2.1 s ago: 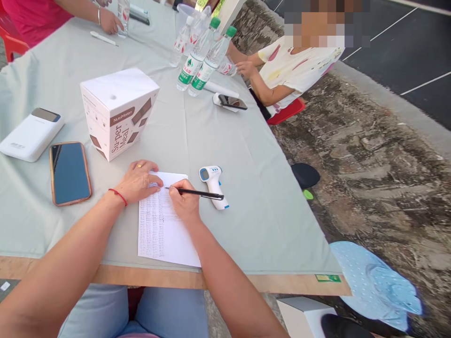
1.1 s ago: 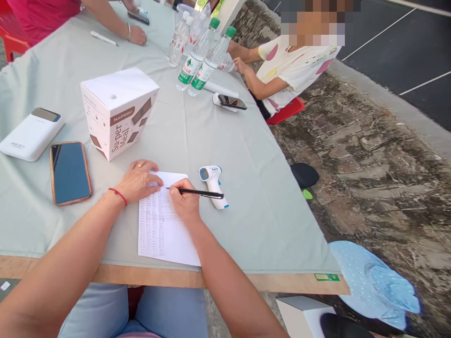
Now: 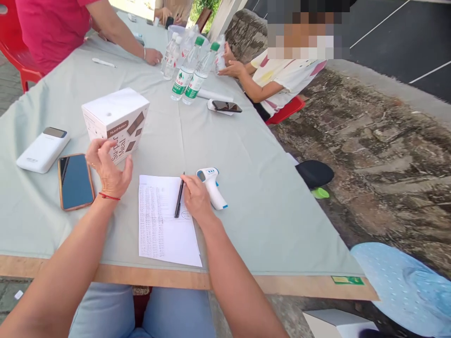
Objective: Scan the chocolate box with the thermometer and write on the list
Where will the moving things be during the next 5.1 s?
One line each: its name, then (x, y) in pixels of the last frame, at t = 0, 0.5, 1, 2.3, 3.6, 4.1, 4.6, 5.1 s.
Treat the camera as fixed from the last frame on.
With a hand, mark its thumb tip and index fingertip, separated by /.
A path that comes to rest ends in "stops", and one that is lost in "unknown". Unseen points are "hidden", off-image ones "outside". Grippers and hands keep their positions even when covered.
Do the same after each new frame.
white chocolate box: (116, 126) (113, 128) (157, 155) (164, 154) (117, 127) stops
white and blue infrared thermometer: (212, 186) (208, 180) (206, 172) (190, 169) (204, 177) (209, 189) stops
black pen: (180, 196) (185, 203) (185, 203) (185, 203) (185, 203) (184, 196) (189, 192) (196, 187)
left hand: (132, 160)/(117, 144) (120, 155)/(94, 141) (143, 165)/(135, 154) (155, 170)/(146, 154) (143, 169)/(144, 156) (155, 189)/(154, 184) (156, 192)/(158, 189) (156, 192)/(159, 192)
right hand: (186, 186)/(176, 179) (203, 189)/(215, 187) (197, 185)/(189, 187) (181, 180)/(175, 185) (202, 187)/(205, 187) (174, 190)/(179, 183) unknown

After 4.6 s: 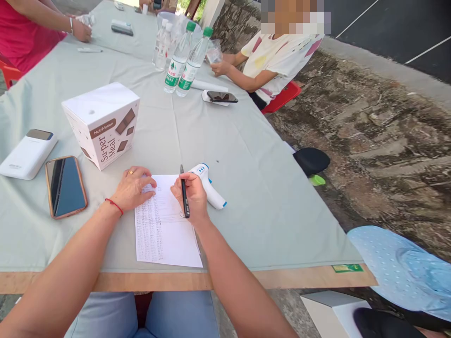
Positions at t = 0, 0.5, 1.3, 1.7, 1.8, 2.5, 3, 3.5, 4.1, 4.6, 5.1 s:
black pen: (185, 195) (189, 189) (173, 195) (173, 195) (175, 194) (174, 194) (174, 195) (174, 195) (177, 196) (166, 216) (172, 220)

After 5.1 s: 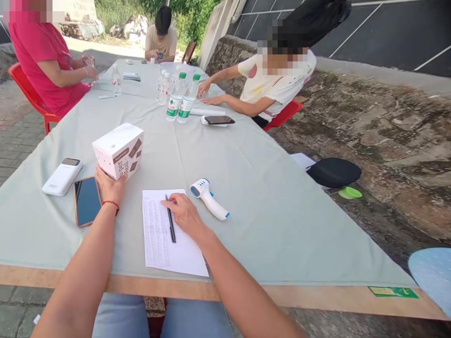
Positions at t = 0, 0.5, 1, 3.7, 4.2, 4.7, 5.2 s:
white chocolate box: (120, 152) (151, 173) (146, 174) (149, 173) (147, 171) (113, 152) (118, 156)
white and blue infrared thermometer: (208, 198) (208, 198) (198, 189) hidden hidden (214, 197) (202, 189)
left hand: (127, 176)/(104, 160) (140, 187)/(132, 174) (136, 184)/(129, 175) (142, 186)/(133, 174) (140, 184)/(130, 173) (121, 176)/(91, 162) (153, 203)/(155, 197)
right hand: (173, 204)/(160, 204) (171, 203)/(159, 203) (197, 195)/(191, 189) unknown

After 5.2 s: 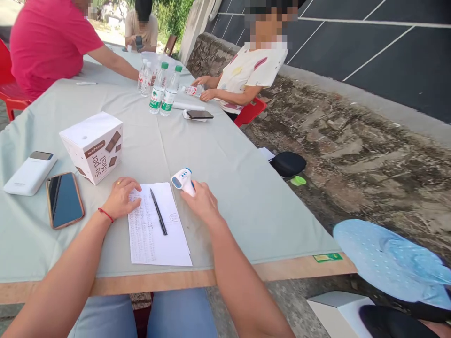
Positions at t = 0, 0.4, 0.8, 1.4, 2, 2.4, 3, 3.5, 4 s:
white and blue infrared thermometer: (185, 182) (190, 193) stops
black pen: (159, 212) (160, 213) (174, 205) (182, 197) (180, 201) stops
left hand: (138, 199)/(139, 193) (146, 206)/(144, 197) (148, 208)/(149, 203) stops
right hand: (184, 193)/(187, 190) (157, 201)/(160, 198) (168, 199)/(166, 186) (161, 196)/(162, 200) (159, 200)/(161, 204) stops

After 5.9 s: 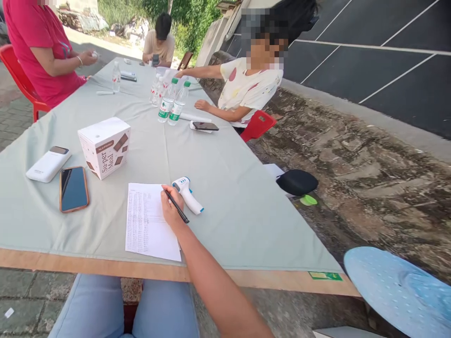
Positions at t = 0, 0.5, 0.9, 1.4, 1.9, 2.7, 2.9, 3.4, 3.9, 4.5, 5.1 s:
white chocolate box: (105, 147) (105, 147) (108, 141) (141, 162) (142, 161) (142, 160) (142, 160) (142, 161) (110, 145) (115, 146) (115, 146)
white and blue infrared thermometer: (187, 194) (187, 194) (182, 186) (176, 174) (153, 184) (151, 182) (151, 183) (151, 183) (197, 172) (188, 185) (184, 192)
black pen: (175, 206) (149, 207) (139, 206) (139, 206) (139, 206) (139, 206) (139, 206) (139, 206) (139, 206) (139, 206) (146, 197)
right hand: (164, 192)/(162, 188) (160, 198)/(153, 192) (175, 195)/(184, 184) (171, 181)/(168, 186) (151, 189)/(151, 197) (147, 189)/(146, 197) (147, 189)/(146, 197) (149, 190)/(148, 197) (186, 179)/(183, 185) (184, 194)/(189, 192) (168, 201)/(164, 202)

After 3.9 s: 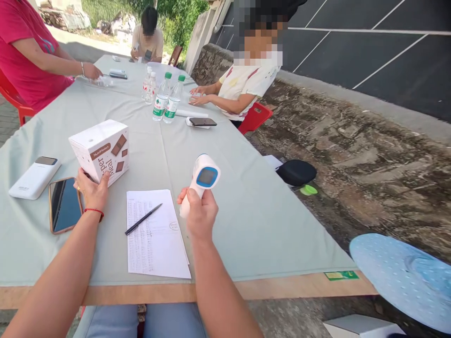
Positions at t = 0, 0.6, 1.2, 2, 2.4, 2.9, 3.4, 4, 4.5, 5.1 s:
white and blue infrared thermometer: (202, 181) (189, 189) (187, 199) stops
black pen: (144, 219) (144, 219) (147, 212) (168, 208) (165, 209) (165, 208) (166, 208) (167, 209) (167, 209) (174, 211)
left hand: (109, 173)/(88, 167) (135, 190)/(135, 185) (141, 199)/(141, 196) (148, 211)/(143, 198) stops
right hand: (189, 189)/(186, 194) (186, 199)/(191, 196) (169, 210)/(165, 211) (158, 210)/(157, 211) (157, 210)/(156, 212) (157, 211)/(157, 213) (158, 211)/(158, 213) (158, 211)/(159, 212) (159, 211)/(159, 213) (165, 204)/(163, 203)

